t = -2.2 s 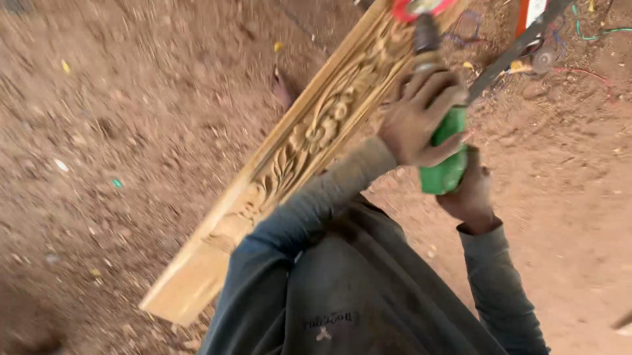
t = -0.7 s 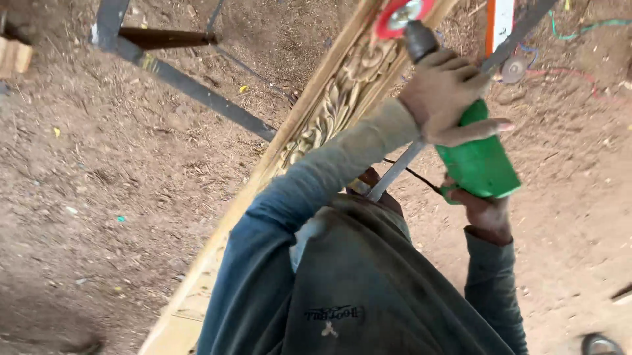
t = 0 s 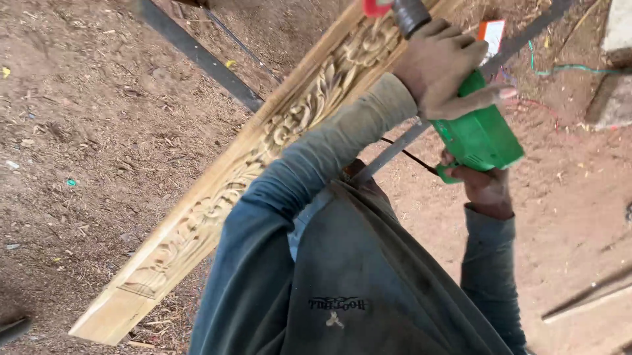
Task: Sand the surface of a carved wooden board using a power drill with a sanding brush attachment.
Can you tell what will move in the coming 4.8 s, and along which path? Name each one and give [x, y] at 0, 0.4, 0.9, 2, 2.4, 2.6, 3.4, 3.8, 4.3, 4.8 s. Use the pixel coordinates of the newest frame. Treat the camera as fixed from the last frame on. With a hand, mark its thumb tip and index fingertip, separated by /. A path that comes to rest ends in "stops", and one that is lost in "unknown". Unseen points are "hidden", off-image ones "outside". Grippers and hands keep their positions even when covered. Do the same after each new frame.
green power drill with red sanding brush: [456, 99] [467, 87] [506, 62] [522, 63] [512, 61] [513, 62] [491, 72] [517, 59] [510, 63] [500, 87]
left hand: [495, 96]/[469, 62] [520, 82]/[491, 46] [567, 49]/[520, 29] [592, 49]/[536, 37] [575, 45]/[526, 26] [570, 43]/[522, 26] [549, 53]/[493, 43] [579, 39]/[520, 32] [573, 44]/[517, 38] [574, 76]/[529, 61]
right hand: [451, 171]/[458, 144] [476, 166]/[478, 154] [532, 133]/[527, 107] [540, 128]/[532, 102] [529, 125]/[530, 95] [538, 127]/[533, 100] [521, 136]/[521, 133] [542, 126]/[537, 115] [531, 128]/[528, 113] [514, 147]/[509, 130]

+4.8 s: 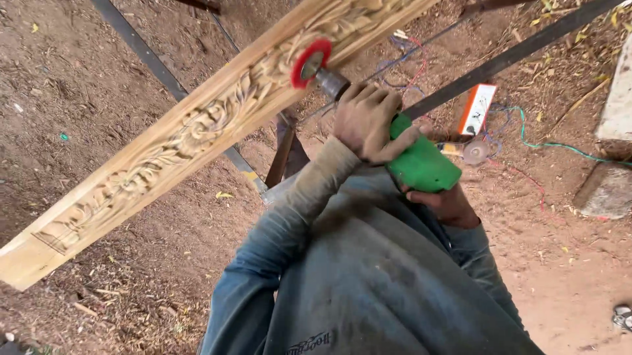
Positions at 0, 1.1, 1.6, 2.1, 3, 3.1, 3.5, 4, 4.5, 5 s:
green power drill with red sanding brush: [385, 132] [325, 137] [301, 139] [330, 147] [332, 134] [337, 138] [390, 117] [381, 122] [382, 117] [371, 103]
left hand: [419, 132]/[394, 111] [365, 170]/[344, 133] [336, 178]/[311, 138] [371, 169]/[345, 141] [370, 144]/[339, 124] [375, 151]/[343, 132] [449, 130]/[418, 110] [435, 135]/[403, 111] [435, 128]/[400, 109] [423, 103]/[393, 75]
right hand: [408, 197]/[405, 179] [289, 195]/[300, 172] [264, 196]/[276, 171] [296, 200]/[310, 179] [312, 198]/[320, 178] [314, 201]/[322, 181] [362, 183]/[372, 157] [353, 183]/[361, 157] [361, 177]/[370, 153] [356, 173]/[359, 147]

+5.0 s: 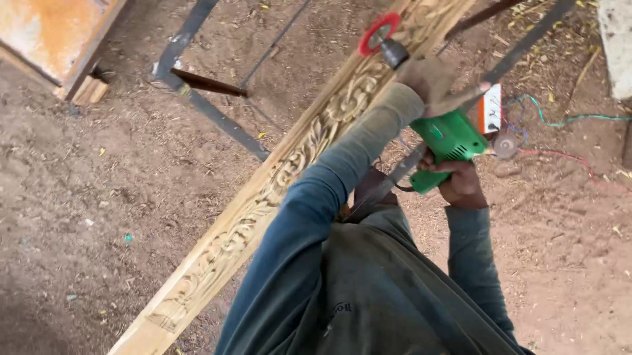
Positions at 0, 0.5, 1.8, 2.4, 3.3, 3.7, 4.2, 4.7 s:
green power drill with red sanding brush: [432, 106] [441, 105] [429, 121] [498, 34] outside outside [514, 10] [508, 4]
left hand: [482, 90]/[440, 82] [500, 103]/[458, 101] [473, 104]/[434, 103] outside/[499, 3] outside outside outside outside
right hand: [436, 167]/[431, 146] [441, 170]/[438, 148] [431, 180]/[432, 160] [538, 84]/[520, 59] [583, 17]/[563, 7] [577, 26]/[554, 16] [574, 48]/[543, 28] [557, 53]/[533, 32]

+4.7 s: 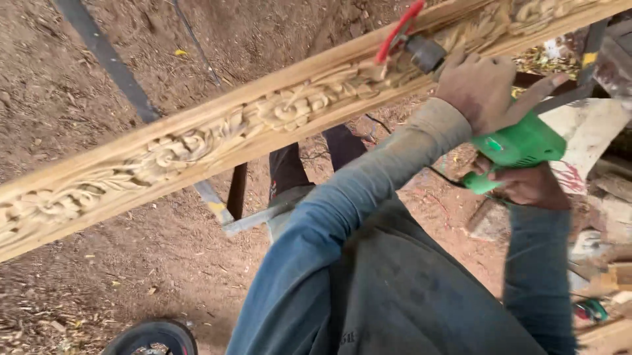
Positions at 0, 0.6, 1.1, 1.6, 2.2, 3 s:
green power drill with red sanding brush: [484, 110] [526, 104] [505, 106] [437, 119] [416, 112] [419, 118]
left hand: [545, 85]/[493, 77] [607, 92]/[546, 93] [576, 100]/[521, 86] [489, 140]/[464, 111] [454, 135]/[428, 108] [460, 137]/[441, 112]
right hand: [489, 177]/[484, 144] [513, 176]/[513, 148] [488, 181]/[489, 168] [386, 193]/[394, 174] [342, 177]/[359, 158] [357, 189]/[368, 170]

